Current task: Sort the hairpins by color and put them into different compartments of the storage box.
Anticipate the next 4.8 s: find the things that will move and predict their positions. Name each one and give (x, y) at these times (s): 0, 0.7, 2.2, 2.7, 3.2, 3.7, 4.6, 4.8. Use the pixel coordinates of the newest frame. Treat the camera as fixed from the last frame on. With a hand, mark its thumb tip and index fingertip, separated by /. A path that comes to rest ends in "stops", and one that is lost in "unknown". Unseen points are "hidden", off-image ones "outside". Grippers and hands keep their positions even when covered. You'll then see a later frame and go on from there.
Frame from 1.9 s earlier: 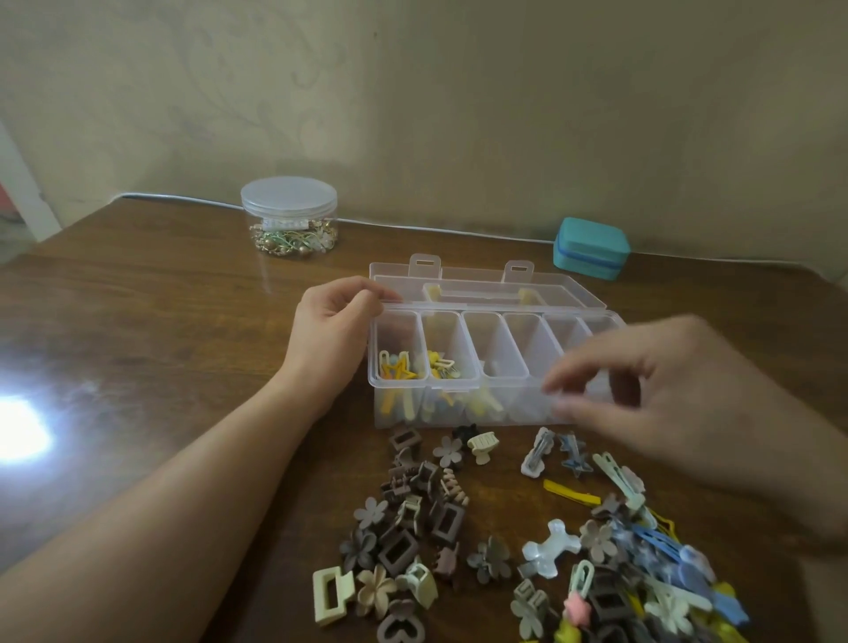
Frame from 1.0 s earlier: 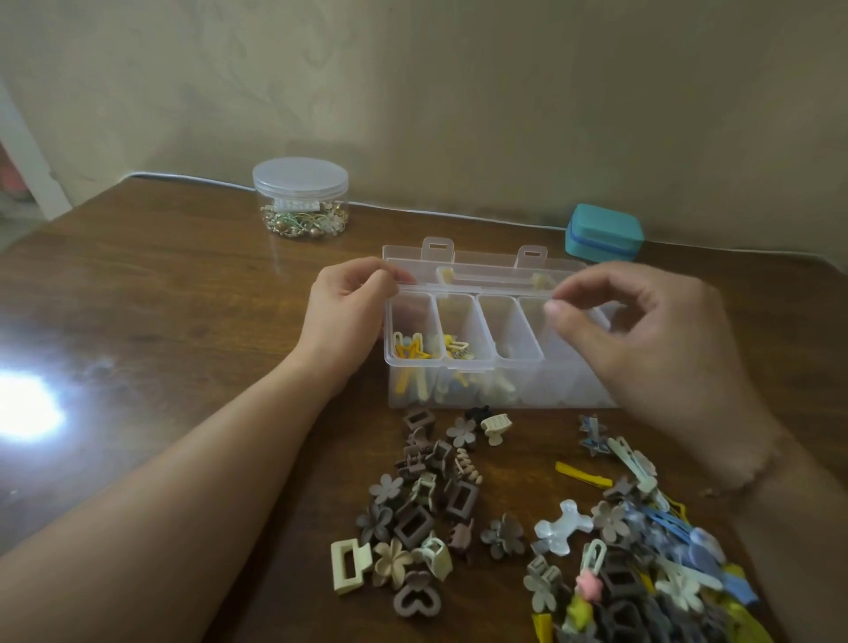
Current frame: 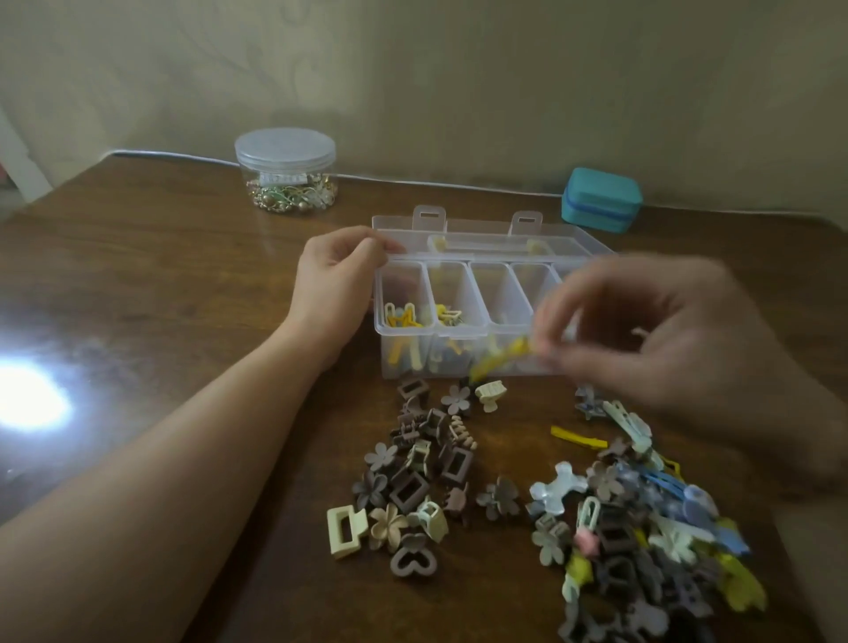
clear compartment storage box: (493, 305) (493, 305) (493, 305) (528, 300) (520, 309) stops
pearly white bow clip: (558, 488) (558, 488) (558, 488) (546, 490) (533, 316) hidden hidden hidden
clip with pink and yellow ornaments: (584, 545) (584, 545) (584, 545) (584, 545) (584, 545) (584, 545) (557, 288) hidden
left hand: (374, 253)/(405, 252) (378, 255)/(409, 253) (408, 236)/(396, 243) (461, 322)/(448, 251) (478, 334)/(463, 272) (471, 337)/(466, 283) (470, 331)/(464, 263) (469, 333)/(465, 264)
right hand: (523, 366)/(529, 350) (555, 443)/(548, 417) (563, 484)/(529, 452) (535, 494)/(523, 461) (549, 286)/(560, 286) (552, 361)/(555, 363) (593, 279)/(612, 265) (543, 321)/(545, 314)

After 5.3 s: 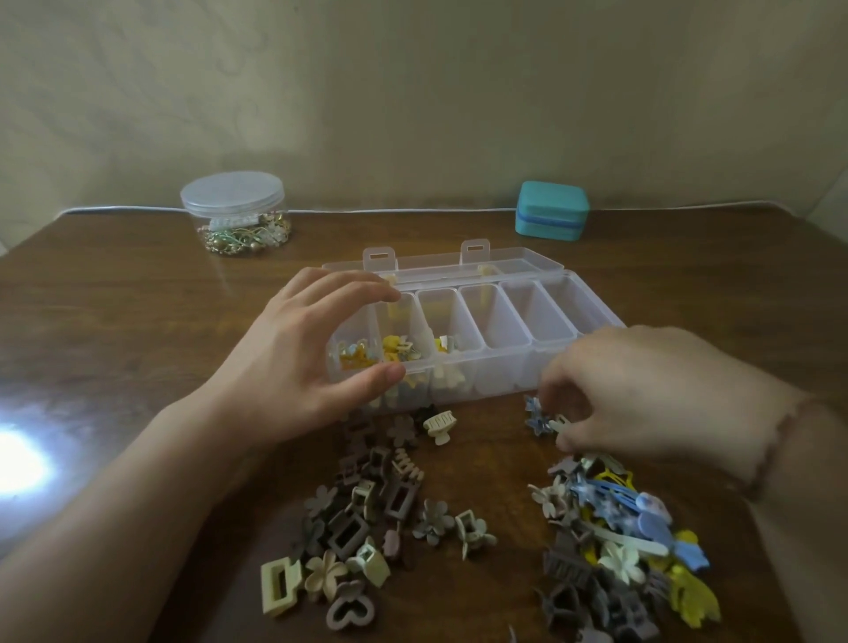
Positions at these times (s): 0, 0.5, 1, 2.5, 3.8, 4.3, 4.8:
clear compartment storage box: (466, 331) (462, 331) (454, 331) (446, 333) (469, 336) stops
long pale green hair clip: (562, 426) (497, 329) hidden hidden hidden hidden hidden
long cream alligator clip: (601, 454) (601, 454) (601, 454) (492, 416) hidden hidden hidden
blue snap clip with pale ornament: (625, 496) (625, 496) (625, 496) (625, 496) (611, 484) (536, 334) (447, 334)
left hand: (401, 361)/(399, 294) (398, 363)/(400, 295) (401, 360)/(401, 295) (399, 363)/(389, 261) (399, 364)/(399, 281) (399, 362)/(397, 280) (399, 362)/(393, 269)
right hand: (532, 424)/(524, 401) (484, 307)/(488, 293) (505, 352)/(504, 352) (466, 389)/(454, 381) (580, 499)/(580, 469) (527, 337)/(543, 321) (565, 405)/(560, 393)

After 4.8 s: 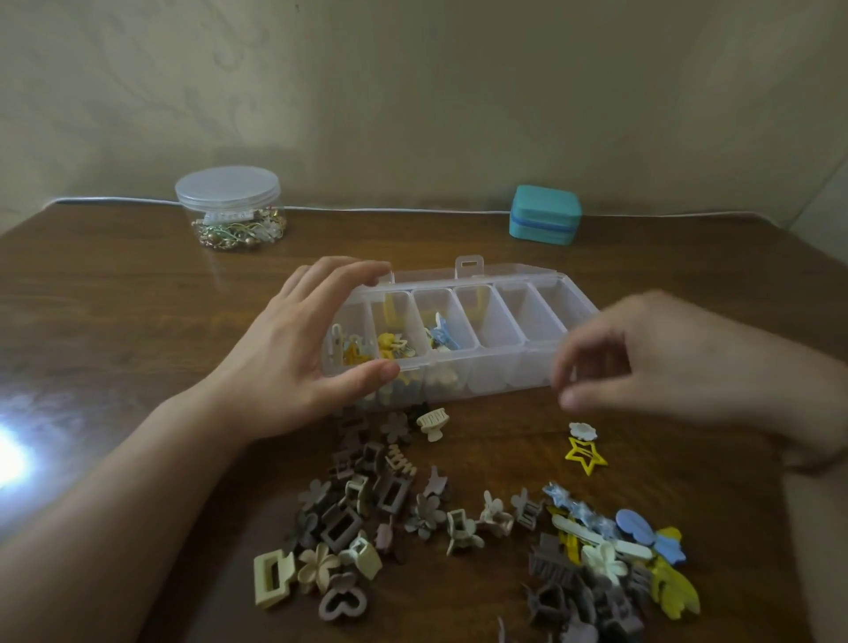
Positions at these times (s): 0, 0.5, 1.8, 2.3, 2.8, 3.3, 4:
clear compartment storage box: (464, 335) (464, 335) (459, 337) (453, 337) (463, 342) (449, 340) (438, 338)
yellow star snap clip: (584, 455) (573, 449) (442, 340) stops
long blue clip with row of stars: (580, 510) (580, 510) (555, 430) hidden hidden hidden hidden
long white hair clip: (602, 538) (602, 538) (602, 538) (602, 538) (602, 538) (583, 523) (423, 355)
left hand: (395, 359)/(390, 267) (393, 360)/(388, 264) (396, 359)/(389, 267) (396, 362)/(380, 253) stops
right hand: (555, 404)/(551, 392) (558, 477)/(555, 456) (537, 443)/(518, 419) (404, 263)/(408, 250) (567, 522)/(565, 478) (548, 478)/(542, 445) (436, 314)/(418, 307)

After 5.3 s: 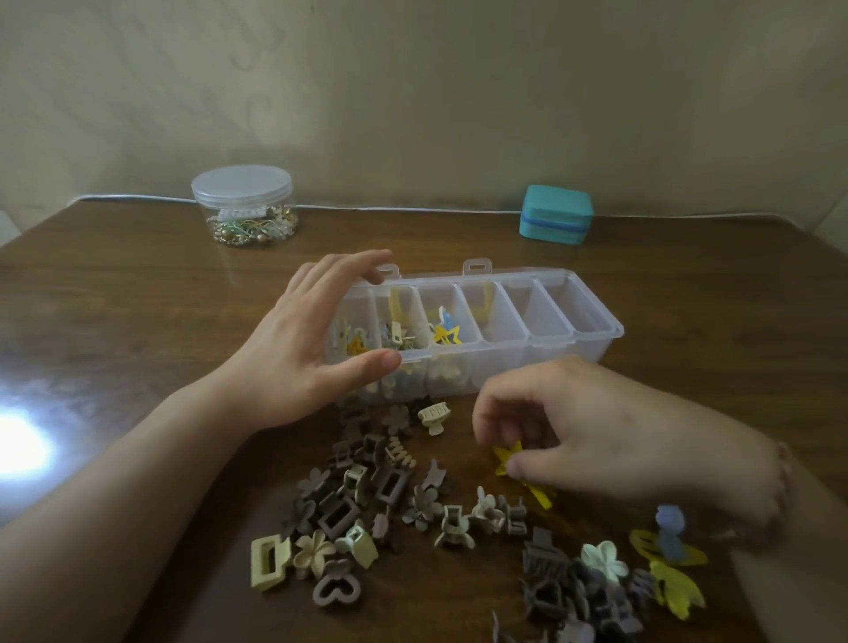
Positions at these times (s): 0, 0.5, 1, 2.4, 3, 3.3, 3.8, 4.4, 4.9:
yellow star and bar clip bunch: (517, 468) (441, 323) (441, 323) hidden hidden hidden hidden hidden hidden
yellow oval snap clip: (668, 549) (668, 549) (668, 549) (668, 549) (517, 310) (439, 296) stops
yellow bow hair clip: (676, 589) (676, 589) (676, 589) (676, 589) (676, 589) (676, 589) (676, 585) (426, 303) (403, 324)
right hand: (501, 465)/(476, 449) (545, 258)/(540, 245) (641, 496)/(579, 434) (605, 493)/(565, 459) (505, 295)/(515, 294) (500, 288)/(505, 292) outside/(593, 533) (407, 314)/(386, 297) (428, 289)/(433, 269)

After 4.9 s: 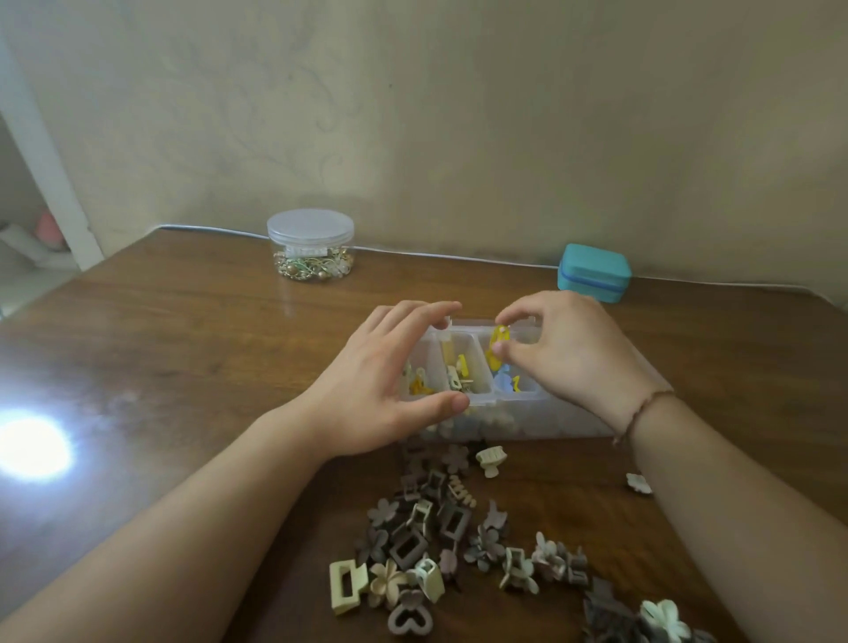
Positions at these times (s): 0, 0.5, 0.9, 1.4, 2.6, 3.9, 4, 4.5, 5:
clear compartment storage box: (523, 382) (524, 384) (529, 385) (528, 384) (507, 393) (509, 383) (509, 384) (511, 386) (516, 385)
yellow oval snap clip: (498, 347) (508, 387) stops
small white cloud clip: (639, 483) (639, 483) (625, 492) (606, 503) hidden hidden hidden hidden hidden
white flower claw clip: (664, 619) (664, 619) (664, 619) (664, 619) (664, 619) (616, 457) (602, 409) (537, 396) (537, 396)
small grey claw clip: (574, 566) (574, 566) (574, 566) (574, 566) (574, 566) (574, 566) (574, 566) (574, 566) (565, 456)
left hand: (468, 392)/(460, 304) (468, 393)/(458, 307) (467, 394)/(461, 308) (466, 394)/(457, 308) (458, 401)/(426, 267) (438, 384)/(437, 292) (431, 381)/(433, 295) (443, 382)/(442, 306) (455, 389)/(460, 315)
right hand: (487, 338)/(492, 319) (541, 360)/(525, 373) (621, 494)/(609, 464) (604, 503)/(573, 497) (428, 344)/(421, 337) (615, 455)/(597, 442) (603, 406)/(597, 395) (567, 451)/(559, 444) (566, 482)/(548, 444)

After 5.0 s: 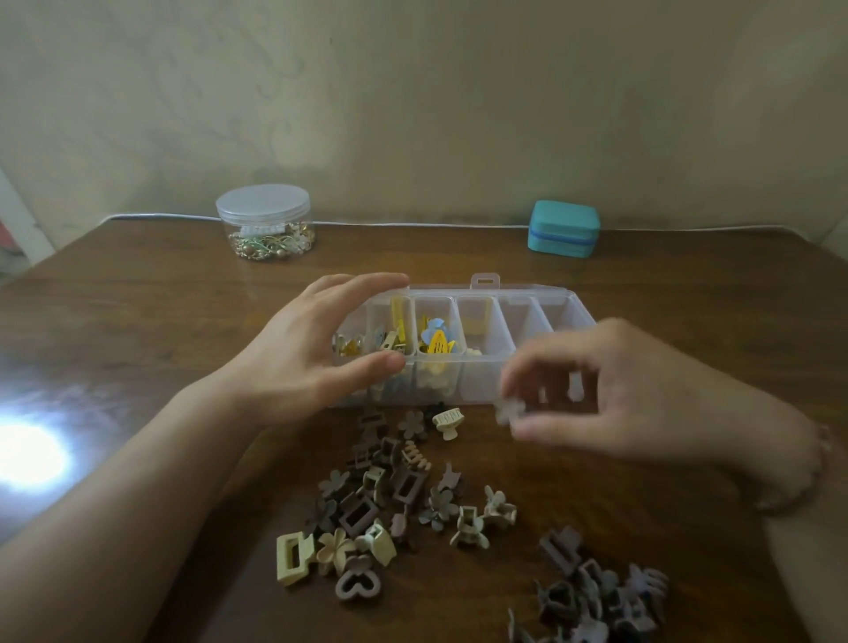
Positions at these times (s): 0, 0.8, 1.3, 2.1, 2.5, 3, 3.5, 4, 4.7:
small cream claw clip: (448, 423) (459, 435) (473, 344) hidden hidden hidden hidden hidden hidden
small black claw clip: (432, 414) (432, 414) (432, 414) (489, 320) (480, 351) (480, 351) hidden hidden hidden
small taupe claw clip: (449, 479) (449, 479) (449, 479) (449, 479) (449, 479) (442, 476) (486, 335) hidden hidden
beige flower claw clip: (498, 508) (498, 508) (498, 508) (498, 508) (498, 508) (498, 508) (498, 508) (506, 510) (477, 344)
right hand: (508, 436)/(491, 400) (451, 431)/(418, 404) (486, 333)/(483, 311) (481, 338)/(478, 307) (452, 452)/(422, 450) (444, 475)/(423, 464) (494, 330)/(489, 326) (487, 531)/(469, 495) (451, 548)/(443, 490)

